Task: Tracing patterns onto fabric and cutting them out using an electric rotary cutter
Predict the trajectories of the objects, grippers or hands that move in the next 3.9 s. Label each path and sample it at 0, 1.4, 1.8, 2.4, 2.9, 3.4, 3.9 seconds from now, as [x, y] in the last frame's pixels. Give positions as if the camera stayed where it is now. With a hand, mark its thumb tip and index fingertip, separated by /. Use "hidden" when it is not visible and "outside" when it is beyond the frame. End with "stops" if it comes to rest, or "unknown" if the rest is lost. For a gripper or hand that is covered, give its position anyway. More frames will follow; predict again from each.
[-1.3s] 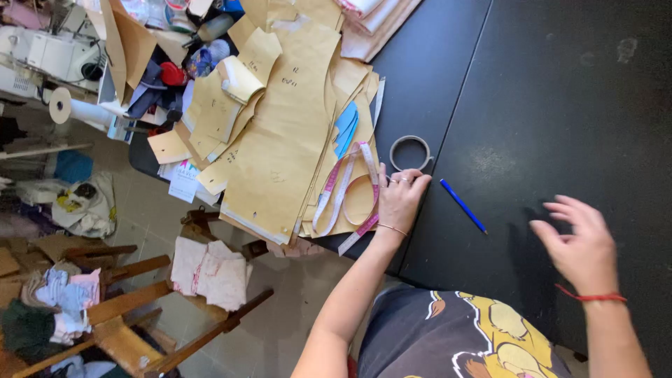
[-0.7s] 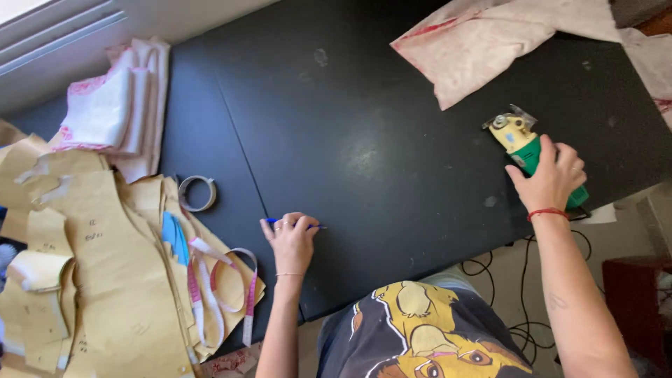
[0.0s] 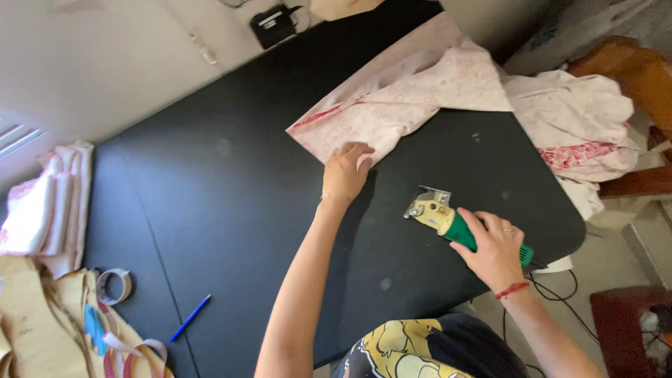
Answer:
green electric rotary cutter: [460, 227] [465, 230] [465, 230] [478, 224] [499, 250] stops
large pink love-print fabric: [404, 94] [308, 190] [337, 191] [315, 204] [334, 197] [313, 214] [293, 210]
right hand: [454, 247]/[460, 211] [486, 163]/[474, 147] [458, 209]/[468, 212] [472, 237]/[485, 228] [460, 221]/[463, 218] [462, 139]/[467, 144] unknown

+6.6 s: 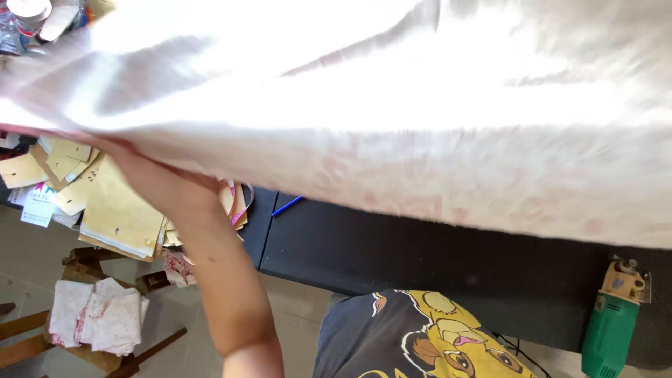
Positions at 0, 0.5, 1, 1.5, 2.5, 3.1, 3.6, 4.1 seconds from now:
green electric rotary cutter: [614, 320] [614, 320] [599, 332] [631, 331] [582, 336] stops
large pink love-print fabric: [378, 116] [444, 177] [446, 178] [451, 185] [427, 192] [438, 190] [430, 190] [443, 191]
left hand: [83, 116]/[99, 70] [306, 206]/[305, 214] [303, 229]/[289, 245] [274, 230]/[260, 233] [266, 229]/[260, 228] [252, 189]/[260, 189] [254, 209]/[253, 217] [258, 222]/[251, 226]

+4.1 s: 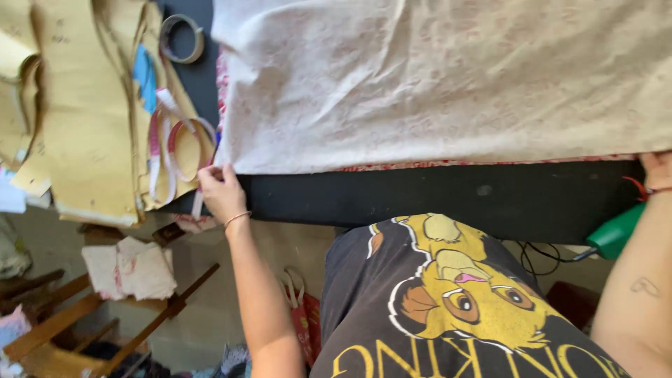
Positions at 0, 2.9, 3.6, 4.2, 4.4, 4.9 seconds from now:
large pink love-print fabric: [441, 84] [466, 44] [446, 65] [334, 94] stops
left hand: [225, 166]/[219, 171] [174, 134]/[181, 106] [230, 170]/[216, 171] [333, 68]/[318, 33] [263, 15]/outside [349, 17]/outside
right hand: outside/[671, 121] outside outside [381, 101]/[390, 71] [353, 109]/[362, 78] [410, 18]/outside

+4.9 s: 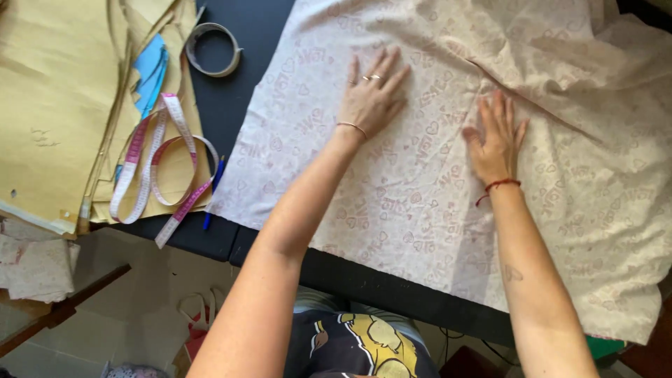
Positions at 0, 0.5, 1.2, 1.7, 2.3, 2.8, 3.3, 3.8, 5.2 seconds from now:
blue pen: [214, 191] [214, 191] [214, 191] [185, 187] [182, 147] [130, 167] [111, 152] [142, 143] outside
stack of brown paper patterns: [52, 110] [52, 110] [52, 110] [52, 110] [29, 76] outside outside outside outside
left hand: [406, 100]/[409, 65] [400, 180]/[391, 148] [220, 231]/[223, 223] [56, 215]/[13, 176] [42, 182]/[43, 184] outside outside outside outside
right hand: [466, 131]/[479, 98] [473, 191]/[500, 164] [316, 233]/[307, 226] [169, 214]/[158, 223] [146, 157]/[148, 142] [73, 144]/[66, 132] [56, 130]/[59, 119] [93, 131]/[98, 105] outside

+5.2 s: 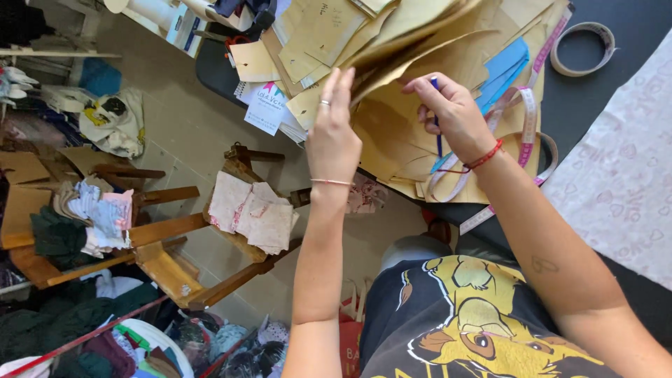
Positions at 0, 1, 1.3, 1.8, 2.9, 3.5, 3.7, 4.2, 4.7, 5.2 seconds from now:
blue pen: [437, 118] [475, 128] [437, 123] [453, 140] [433, 115] [467, 89] [447, 90] [472, 118] [562, 148] [634, 39]
pink and white measuring tape: [509, 131] [509, 131] [509, 131] [509, 131] [509, 131] [509, 131] [509, 131] [509, 131] [497, 157] [502, 61]
stack of brown paper patterns: [378, 42] [380, 44] [387, 47] [360, 48] [402, 24] [410, 30] [410, 31] [410, 50] [401, 82] [401, 82]
blue paper pattern piece: [503, 71] [503, 71] [503, 71] [503, 71] [503, 71] [521, 66] [567, 66] stops
thin brown cardboard ring: [528, 160] [528, 160] [528, 160] [528, 160] [528, 160] [528, 160] [528, 160] [528, 160] [528, 160] [521, 108]
left hand: [330, 126]/[350, 71] [324, 120]/[347, 80] [374, 104]/[354, 78] [312, 83]/[325, 72] [346, 102]/[353, 84] [374, 110]/[366, 85] [400, 113]/[373, 88] [386, 135]/[396, 118] [450, 202]/[463, 168] [484, 180]/[495, 164]
right hand: [417, 83]/[407, 94] [449, 133]/[458, 131] [421, 134]/[423, 118] [431, 125]/[436, 106] [407, 104]/[414, 73] [442, 95]/[452, 90] [439, 100]/[445, 79] [452, 136]/[454, 113] [540, 161]/[553, 145] [595, 35]/[622, 70]

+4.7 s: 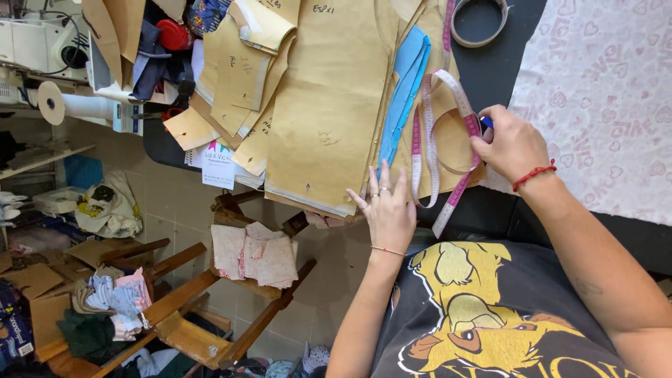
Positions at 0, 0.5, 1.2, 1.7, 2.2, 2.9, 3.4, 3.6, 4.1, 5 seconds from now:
blue pen: [487, 123] [492, 16] [643, 102] outside outside outside outside outside outside outside
pink and white measuring tape: [443, 142] [408, 55] [445, 1] outside stops
long brown paper trouser pattern: hidden [443, 123] [502, 101] [619, 62] outside outside outside outside outside outside
thin brown cardboard ring: [457, 142] [429, 103] [358, 113] stops
left hand: [407, 204]/[405, 170] [425, 178]/[427, 162] [464, 190]/[495, 191] [569, 152]/[595, 161] outside outside [594, 143]/[569, 133] [578, 133]/[557, 129] [558, 128]/[541, 126] [578, 116]/[564, 118]
right hand: [476, 139]/[483, 119] [463, 19]/[498, 46] [650, 59]/[595, 84] outside outside outside outside outside outside outside

